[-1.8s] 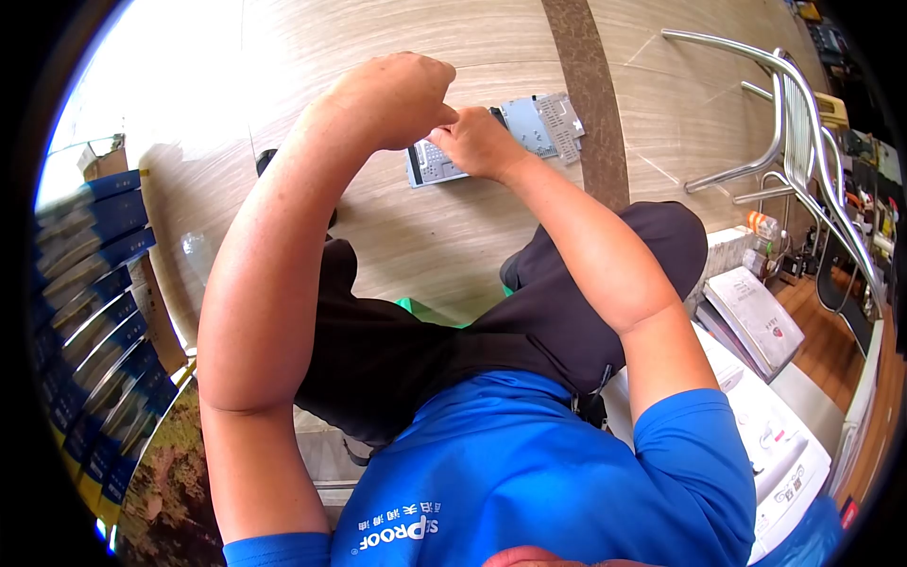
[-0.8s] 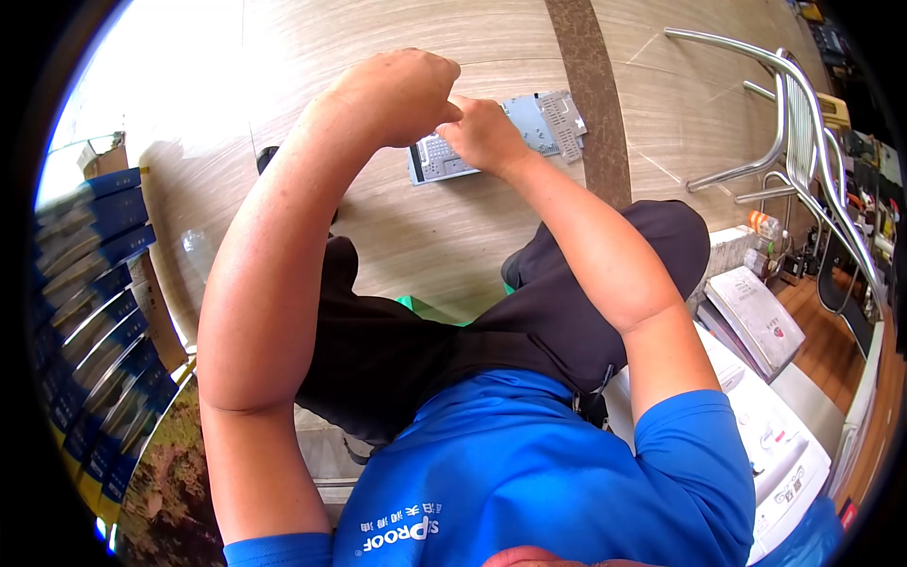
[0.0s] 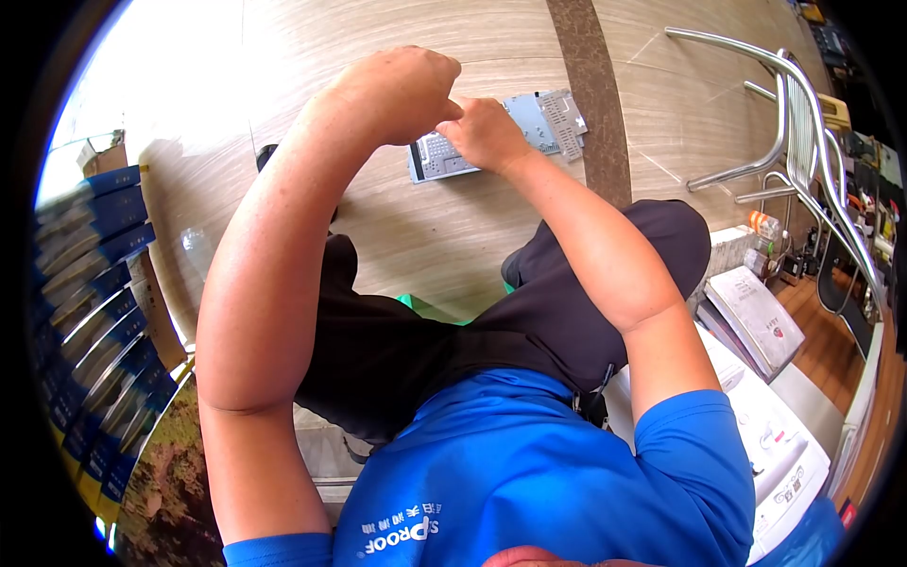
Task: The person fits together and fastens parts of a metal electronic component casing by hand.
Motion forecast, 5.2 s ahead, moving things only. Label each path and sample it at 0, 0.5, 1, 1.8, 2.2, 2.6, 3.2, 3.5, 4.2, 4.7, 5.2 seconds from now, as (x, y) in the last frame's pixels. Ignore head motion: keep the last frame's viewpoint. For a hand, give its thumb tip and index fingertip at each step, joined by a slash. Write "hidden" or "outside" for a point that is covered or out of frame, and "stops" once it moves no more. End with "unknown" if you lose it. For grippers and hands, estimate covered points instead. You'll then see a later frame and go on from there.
right hand: (431, 126)/(452, 126) (437, 129)/(429, 120) (430, 133)/(437, 127) (431, 130)/(443, 126) (429, 133)/(433, 126) (429, 130)/(447, 126) (436, 127)/(441, 119) (436, 128)/(430, 120) stops

